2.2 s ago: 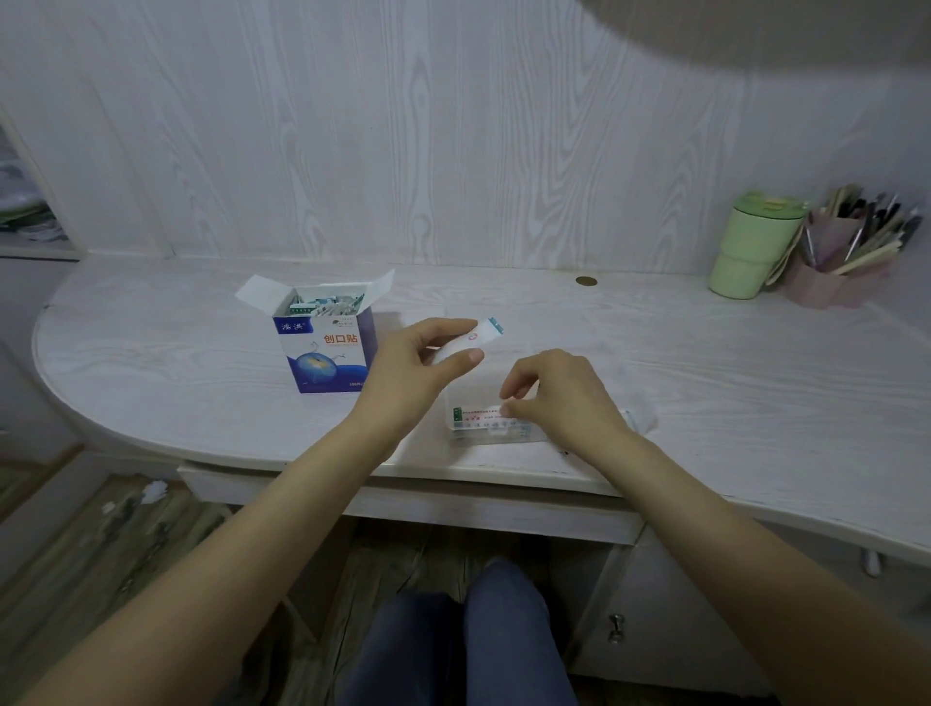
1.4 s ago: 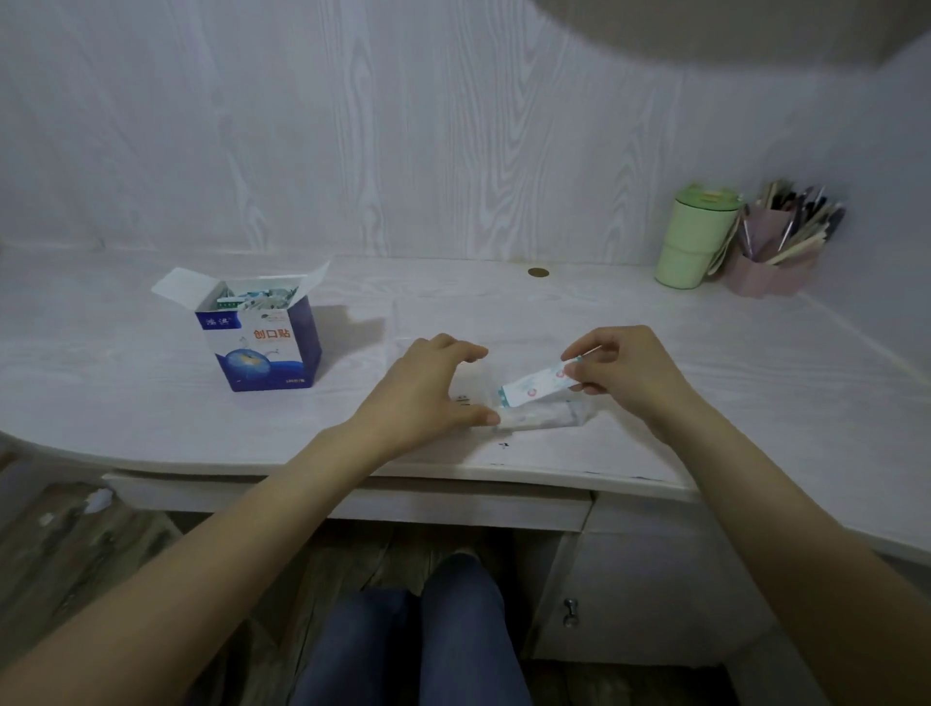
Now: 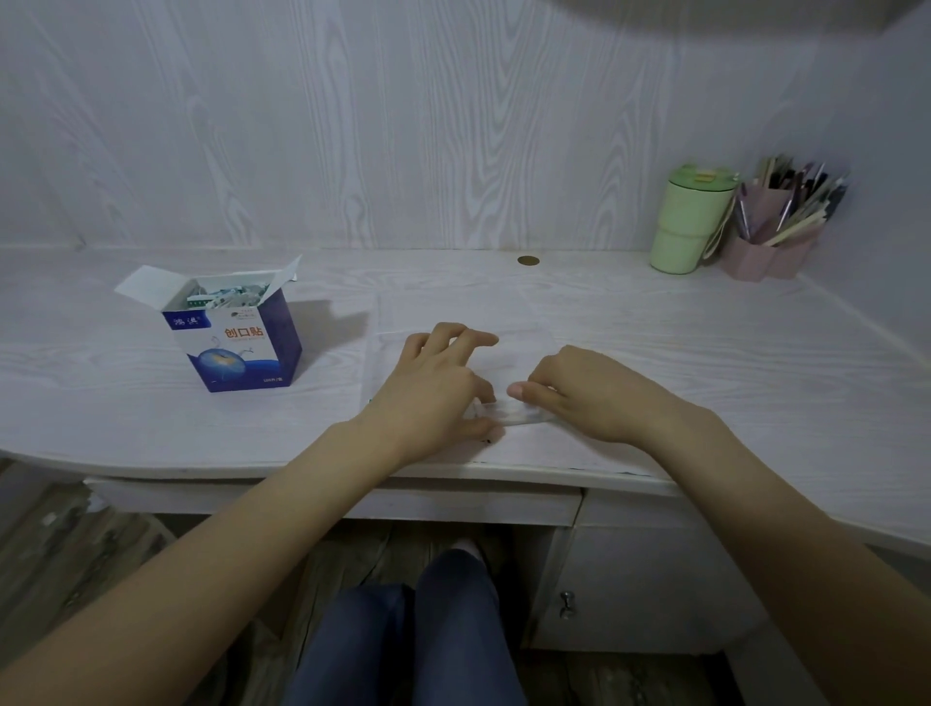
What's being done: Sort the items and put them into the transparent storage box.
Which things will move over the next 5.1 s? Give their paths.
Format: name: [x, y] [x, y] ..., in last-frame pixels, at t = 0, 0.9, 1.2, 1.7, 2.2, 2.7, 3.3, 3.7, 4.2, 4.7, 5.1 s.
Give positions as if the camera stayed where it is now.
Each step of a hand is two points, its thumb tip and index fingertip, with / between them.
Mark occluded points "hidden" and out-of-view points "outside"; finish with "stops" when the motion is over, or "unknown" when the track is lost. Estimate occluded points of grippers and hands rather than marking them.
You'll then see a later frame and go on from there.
bunch of wrapped bandages: hidden hidden hidden hidden hidden hidden [203, 289] [234, 272] [252, 213] [368, 296] [410, 295]
white bandage with teal end: hidden hidden hidden hidden hidden hidden hidden hidden hidden [382, 316] [439, 336]
left hand: [508, 417]/[502, 391] [216, 294]/[215, 256] [222, 338]/[214, 257] [219, 359]/[202, 277] [217, 364]/[206, 287] [218, 365]/[208, 285] [219, 354]/[211, 271] [226, 338]/[225, 280] [237, 211]/[268, 225] [375, 314]/[390, 299] [420, 324]/[425, 299]
right hand: [505, 379]/[558, 412] [326, 263]/[321, 251] [247, 259]/[237, 259] [215, 291]/[218, 297] [214, 298]/[222, 305] [208, 283]/[219, 286] [212, 274]/[220, 276] [242, 243]/[234, 238] [282, 193]/[271, 171] [411, 310]/[401, 276] [468, 331]/[468, 296]

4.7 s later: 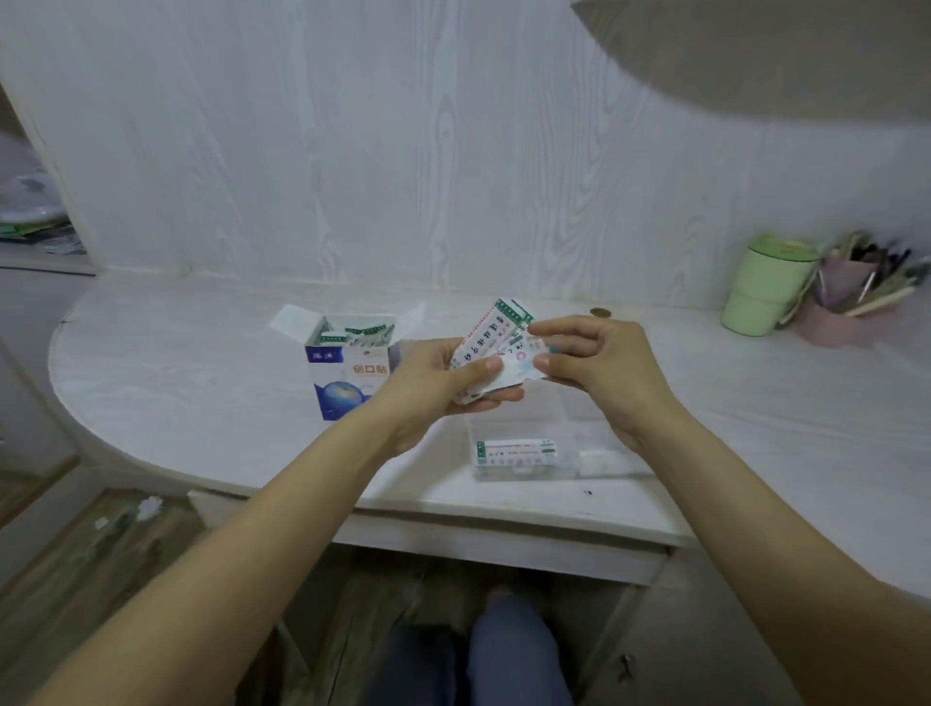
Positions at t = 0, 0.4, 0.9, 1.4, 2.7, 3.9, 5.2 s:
bunch of wrapped bandages: [495, 346] [533, 348] [535, 346] [549, 355] [559, 361] [555, 363] [441, 342]
white bandage with teal end: [512, 367] [547, 384] [593, 397] [597, 442] [598, 457] stops
green-edged printed bandage: hidden hidden [558, 377] [571, 386] [580, 397] [577, 397] [510, 451]
left hand: [501, 363]/[512, 350] [542, 376]/[545, 353] [537, 369]/[534, 342] [552, 379]/[551, 353] [564, 383]/[564, 356] [561, 385]/[560, 358] [456, 370]/[446, 342]
right hand: [533, 362]/[529, 331] [584, 385]/[585, 352] [636, 401]/[626, 378] [633, 429]/[617, 432] [621, 411]/[645, 436] [603, 409]/[611, 435] [523, 431]/[522, 436]

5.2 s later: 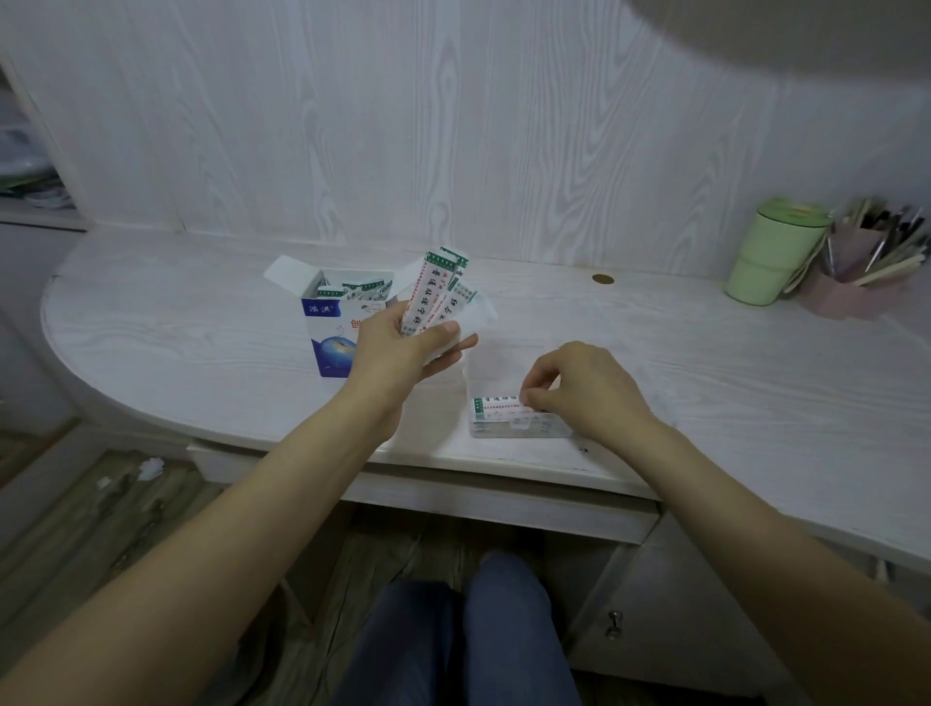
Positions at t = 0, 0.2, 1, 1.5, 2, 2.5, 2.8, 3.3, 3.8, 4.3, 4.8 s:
bunch of wrapped bandages: [441, 296] [444, 295] [443, 304] [444, 309] [469, 312] [436, 302] [436, 305] [445, 303] [479, 301] [444, 300] [474, 334]
green-edged printed bandage: hidden hidden [525, 373] [510, 404] [513, 407] [513, 407] hidden hidden hidden hidden hidden
green-edged printed bandage: hidden hidden hidden [460, 322] [493, 332] [521, 361] [512, 395] [510, 404] [515, 405] [515, 405] hidden
green-edged printed bandage: hidden hidden hidden hidden hidden [454, 320] [457, 319] [465, 321] [500, 339] [520, 375] [512, 402]
left hand: [455, 324]/[445, 296] [461, 324]/[451, 298] [454, 320]/[455, 306] [454, 323]/[459, 310] [490, 336]/[491, 320] [439, 309]/[448, 300] [444, 309]/[450, 299] [451, 311]/[456, 302] [488, 321]/[499, 311] [450, 313]/[464, 319] [471, 345]/[472, 340]
right hand: [521, 389]/[520, 394] [518, 382]/[519, 385] [545, 364]/[544, 351] [523, 388]/[519, 389] [522, 323]/[524, 313] [548, 352]/[541, 347] [531, 382]/[529, 382] [526, 389]/[524, 390] [526, 311]/[518, 327] [542, 358]/[538, 358] [525, 384]/[526, 387]

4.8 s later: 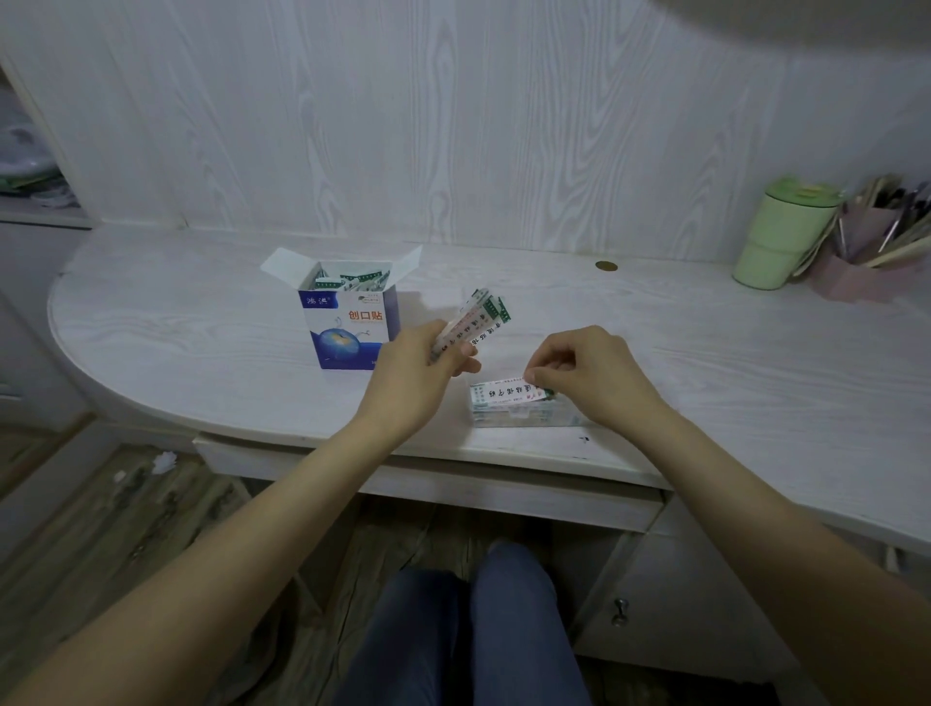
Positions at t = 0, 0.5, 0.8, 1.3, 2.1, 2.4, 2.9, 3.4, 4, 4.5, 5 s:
bunch of wrapped bandages: [471, 323] [469, 321] [491, 313] [512, 334] [480, 314] [455, 298] [449, 300] [448, 296] [448, 293] [467, 294] [438, 277]
green-edged printed bandage: hidden hidden hidden hidden [507, 359] [511, 354] [512, 395] stops
green-edged printed bandage: hidden hidden hidden hidden [514, 340] [523, 331] [506, 365] [507, 378] stops
green-edged printed bandage: hidden hidden hidden hidden hidden hidden hidden hidden [456, 303] [479, 318] [517, 332]
left hand: [468, 335]/[470, 330] [467, 336]/[472, 337] [488, 335]/[498, 338] [496, 336]/[515, 339] [497, 346]/[500, 321] [453, 305]/[466, 304] [444, 309]/[458, 309] [442, 305]/[454, 301] [442, 302]/[455, 297] [471, 307]/[482, 297] [435, 289]/[451, 297]
right hand: [524, 373]/[525, 376] [521, 368]/[526, 379] [511, 330]/[517, 322] [523, 332]/[529, 313] [519, 329]/[528, 311] [533, 324]/[531, 316] [511, 357]/[523, 352] [530, 364]/[522, 359] [519, 355]/[515, 373] [498, 299]/[497, 307] [542, 326]/[539, 316]

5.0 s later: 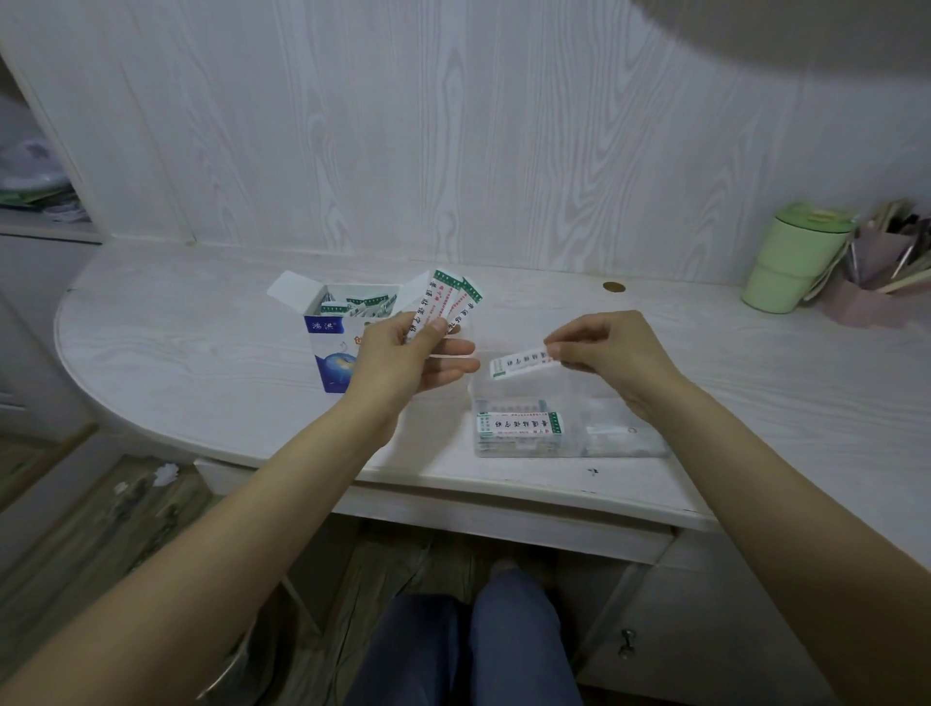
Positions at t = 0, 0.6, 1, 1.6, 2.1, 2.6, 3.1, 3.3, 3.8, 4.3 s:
bunch of wrapped bandages: [445, 304] [444, 308] [447, 311] [499, 341] hidden hidden hidden hidden hidden hidden
green-edged printed bandage: [525, 361] [510, 397] [504, 407] [514, 407] [514, 407] hidden hidden hidden hidden hidden
green-edged printed bandage: hidden hidden hidden [502, 342] [530, 353] [509, 398] [505, 406] [507, 405] [507, 405] hidden
green-edged printed bandage: hidden hidden hidden hidden [459, 311] [461, 321] [467, 319] [476, 329] [523, 364] [511, 396]
left hand: [442, 316]/[458, 325] [441, 322]/[457, 329] [444, 323]/[459, 332] [485, 333]/[507, 344] [445, 315]/[462, 317] [450, 322]/[463, 321] [453, 322]/[467, 319] [461, 327]/[475, 330] [497, 356]/[503, 352] [487, 384]/[493, 382]
right hand: [550, 354]/[548, 344] [516, 378]/[518, 386] [499, 349]/[513, 402] [522, 332]/[521, 315] [555, 338]/[546, 339] [525, 374]/[523, 380] [496, 354]/[524, 402] [505, 343]/[518, 398] [540, 344]/[540, 336] [537, 387]/[525, 387]

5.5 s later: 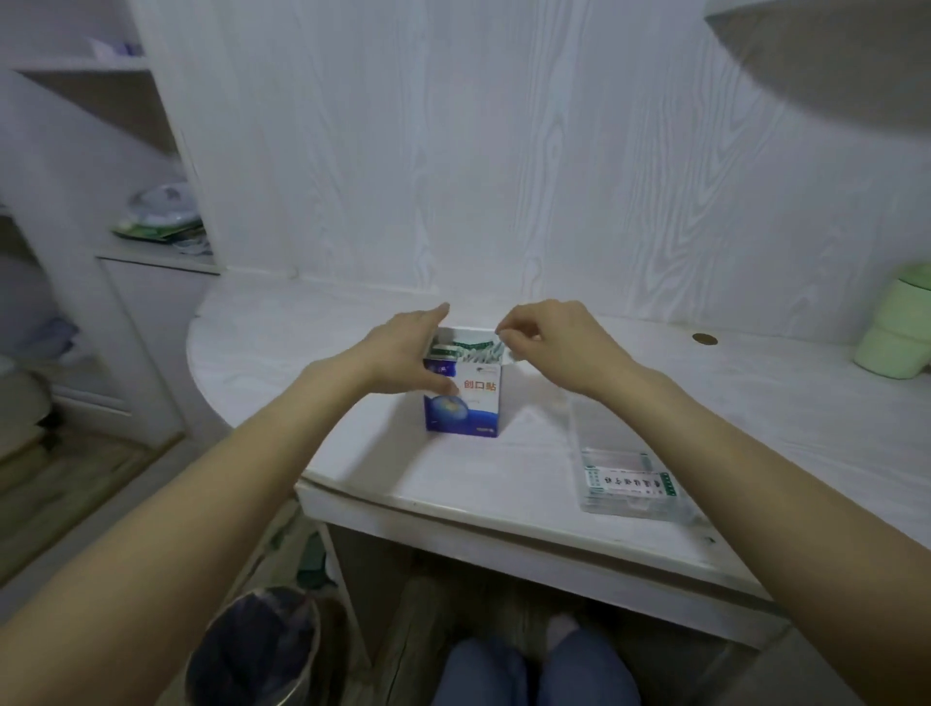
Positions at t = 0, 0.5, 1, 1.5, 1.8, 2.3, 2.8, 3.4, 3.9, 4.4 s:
bunch of white-backed bandages: hidden hidden hidden hidden hidden [487, 369] [482, 347] [511, 304] [599, 368] [616, 364]
left hand: [457, 389]/[447, 303] [451, 412]/[458, 336] [464, 412]/[467, 330] [457, 413]/[464, 331] [452, 412]/[465, 333] [453, 412]/[464, 334] [458, 400]/[467, 332] [489, 279]/[529, 298] [593, 366]/[610, 372] [627, 380]/[619, 355]
right hand: [509, 331]/[497, 334] [494, 363]/[487, 356] [506, 353]/[497, 355] [490, 365]/[479, 369] [493, 350]/[492, 358] [486, 355]/[490, 361] [488, 336]/[497, 334] [532, 290]/[530, 280] [620, 367]/[621, 353] [661, 380]/[654, 359]

